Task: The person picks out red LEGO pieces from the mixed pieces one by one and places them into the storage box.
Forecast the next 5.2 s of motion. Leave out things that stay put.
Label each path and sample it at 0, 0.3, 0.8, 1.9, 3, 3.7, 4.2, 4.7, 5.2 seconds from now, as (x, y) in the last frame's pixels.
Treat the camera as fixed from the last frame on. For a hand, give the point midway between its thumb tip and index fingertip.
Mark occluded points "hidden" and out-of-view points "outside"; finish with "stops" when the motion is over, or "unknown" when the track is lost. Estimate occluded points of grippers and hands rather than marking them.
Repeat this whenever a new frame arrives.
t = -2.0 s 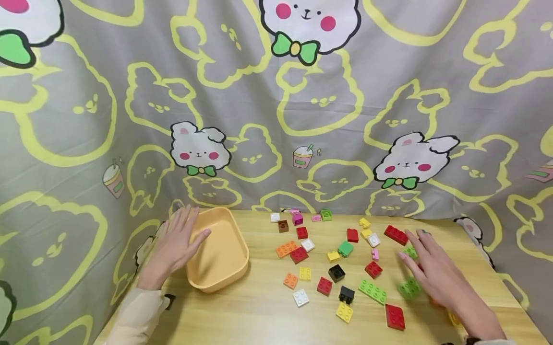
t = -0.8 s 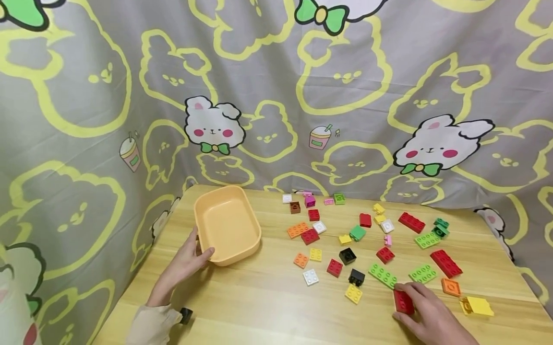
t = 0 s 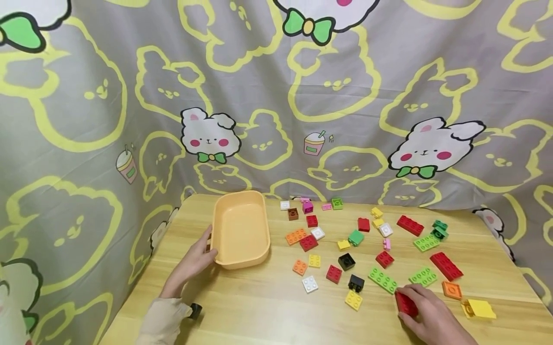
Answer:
orange plastic storage box: (241, 229) (248, 227) (256, 225) stops
red rectangular LEGO brick: (406, 304) (402, 292) (368, 265) (270, 229) (248, 240) (251, 243) stops
left hand: (212, 239) (221, 232) (228, 228) (232, 230) stops
right hand: (399, 308) (394, 294) (361, 266) (265, 233) (249, 248) (249, 240) (273, 231) (312, 249) (329, 268)

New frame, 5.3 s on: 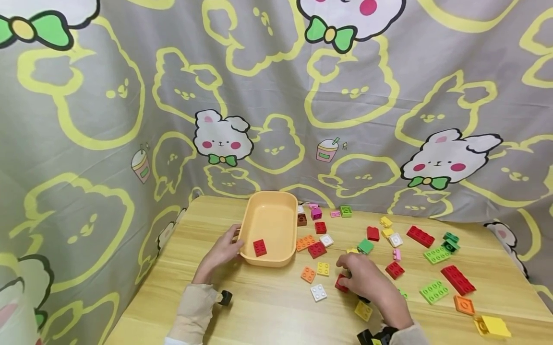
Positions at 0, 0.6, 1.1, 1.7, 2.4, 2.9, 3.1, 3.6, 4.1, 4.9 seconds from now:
red square LEGO brick: (342, 283) (340, 280) (339, 279) (332, 268) (294, 239) (277, 237) (274, 240) (273, 251) (272, 253) (277, 252)
right hand: (338, 278) (338, 287) (340, 288) (327, 272) (291, 243) (279, 241) (274, 245) (277, 253) (275, 254) (293, 236)

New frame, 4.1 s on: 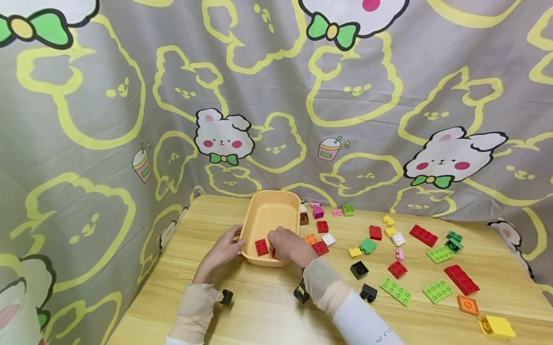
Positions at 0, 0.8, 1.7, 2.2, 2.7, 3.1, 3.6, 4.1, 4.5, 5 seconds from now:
red rectangular LEGO brick: (320, 248) hidden (318, 246) (317, 247) (318, 248) (320, 243) (306, 232) (283, 229) (275, 232) (274, 233)
right hand: (277, 253) (295, 236) (314, 248) (313, 251) (314, 251) (315, 246) (301, 236) (277, 234) (275, 238) (274, 240)

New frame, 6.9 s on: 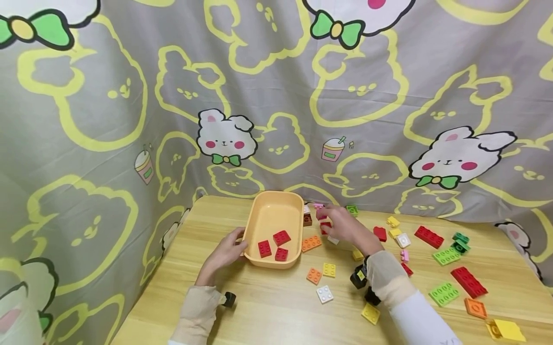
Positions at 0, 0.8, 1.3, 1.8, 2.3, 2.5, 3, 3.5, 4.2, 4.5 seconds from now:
red square LEGO brick: (325, 227) (324, 225) (327, 222) (317, 215) (290, 215) (279, 219) (265, 224) (261, 232) stops
right hand: (319, 224) (323, 230) (322, 226) (314, 215) (288, 218) (275, 221) (264, 229) (261, 233) (261, 226) (271, 226)

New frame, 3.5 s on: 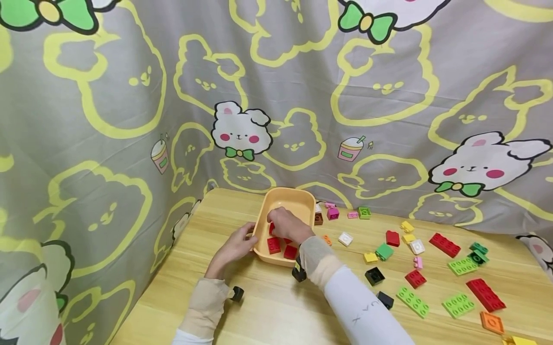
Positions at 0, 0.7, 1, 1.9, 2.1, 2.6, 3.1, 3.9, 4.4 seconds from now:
red square LEGO brick: (416, 279) (416, 279) (416, 279) (416, 279) (416, 279) (416, 279) (417, 278) (416, 275) (409, 265)
right hand: (272, 230) (273, 223) (284, 224) (358, 241) (377, 239) (416, 260) (419, 274) (414, 280) (408, 268)

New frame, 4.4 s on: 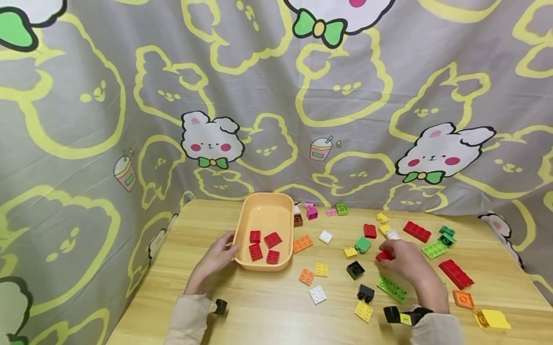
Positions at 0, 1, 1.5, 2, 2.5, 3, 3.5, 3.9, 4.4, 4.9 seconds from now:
red square LEGO brick: (384, 256) (303, 230) (279, 220) (277, 223) hidden hidden hidden (281, 227) stops
right hand: (383, 259) (300, 232) (276, 224) (277, 226) (277, 225) (278, 228) (270, 219) (298, 212) (346, 220) (366, 233)

